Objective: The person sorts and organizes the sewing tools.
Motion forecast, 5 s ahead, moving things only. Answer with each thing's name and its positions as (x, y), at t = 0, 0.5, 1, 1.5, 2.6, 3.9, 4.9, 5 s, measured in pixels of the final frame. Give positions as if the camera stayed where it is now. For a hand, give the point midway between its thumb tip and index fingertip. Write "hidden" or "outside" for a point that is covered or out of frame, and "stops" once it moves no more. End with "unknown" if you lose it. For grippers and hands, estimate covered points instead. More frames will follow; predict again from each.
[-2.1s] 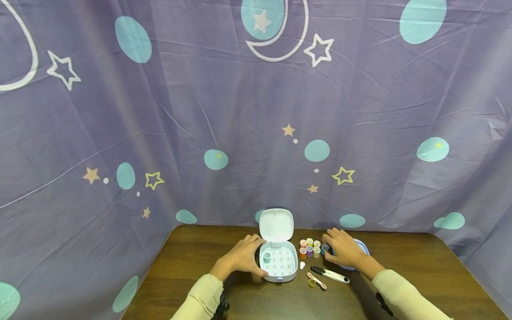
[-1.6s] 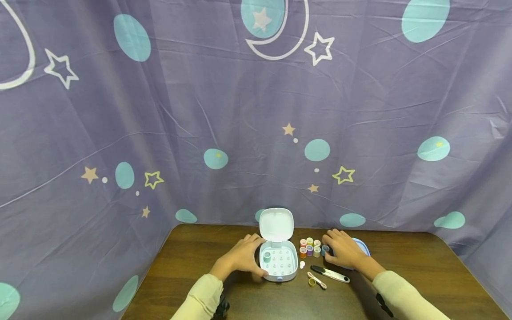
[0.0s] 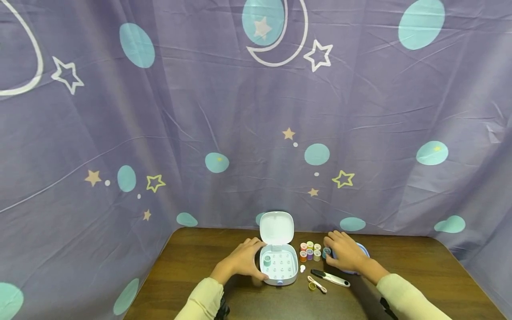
blue thread spool: (326, 252) (321, 249) (304, 247) (287, 248) (276, 255) (273, 260) stops
right hand: (322, 253) (316, 249) (300, 246) (282, 247) (270, 253) (268, 258) stops

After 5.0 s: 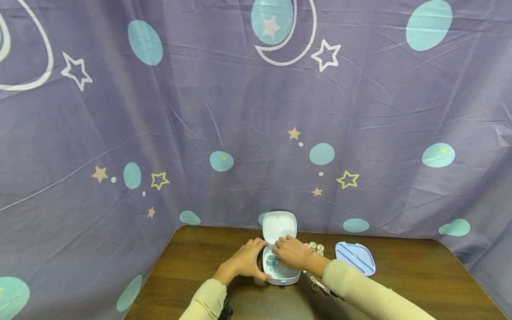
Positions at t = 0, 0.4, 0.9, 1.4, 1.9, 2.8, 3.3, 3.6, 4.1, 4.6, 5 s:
right hand: (271, 258) (270, 258) (276, 248) (298, 236) (314, 240) (316, 256) stops

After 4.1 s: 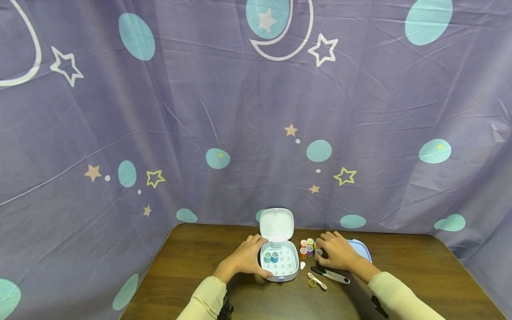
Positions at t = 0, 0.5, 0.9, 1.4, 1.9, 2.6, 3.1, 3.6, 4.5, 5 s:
beige thread spool: (318, 253) (319, 253) (319, 254) (319, 252) (318, 250) (315, 247) (300, 244) (288, 245) (284, 250) (282, 252)
right hand: (313, 253) (313, 255) (313, 255) (314, 253) (313, 250) (307, 248) (293, 246) (282, 245) (278, 250) (276, 253)

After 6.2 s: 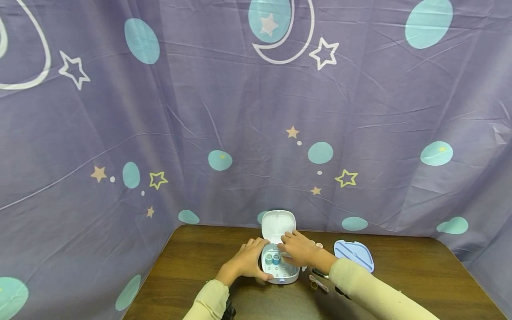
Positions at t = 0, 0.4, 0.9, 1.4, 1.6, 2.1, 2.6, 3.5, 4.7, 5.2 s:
right hand: (276, 255) (276, 255) (275, 255) (275, 256) (276, 256) (282, 250) (301, 237) (315, 247) stops

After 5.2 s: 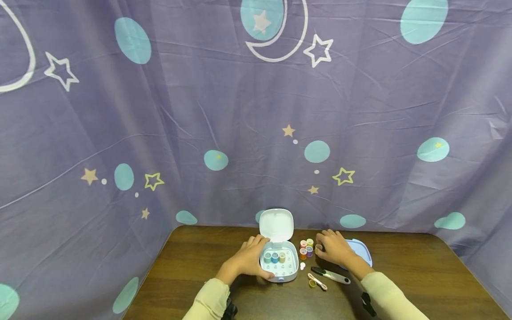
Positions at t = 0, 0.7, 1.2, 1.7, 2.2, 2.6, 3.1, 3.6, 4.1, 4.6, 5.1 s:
pale yellow thread spool: (318, 248) (319, 248) (319, 248) (321, 249) (318, 247) (313, 244) (303, 246) (299, 248) (295, 250) (292, 253) (290, 254)
right hand: (315, 248) (315, 249) (315, 249) (316, 250) (314, 248) (309, 245) (299, 245) (294, 247) (290, 251) (286, 252) (285, 253)

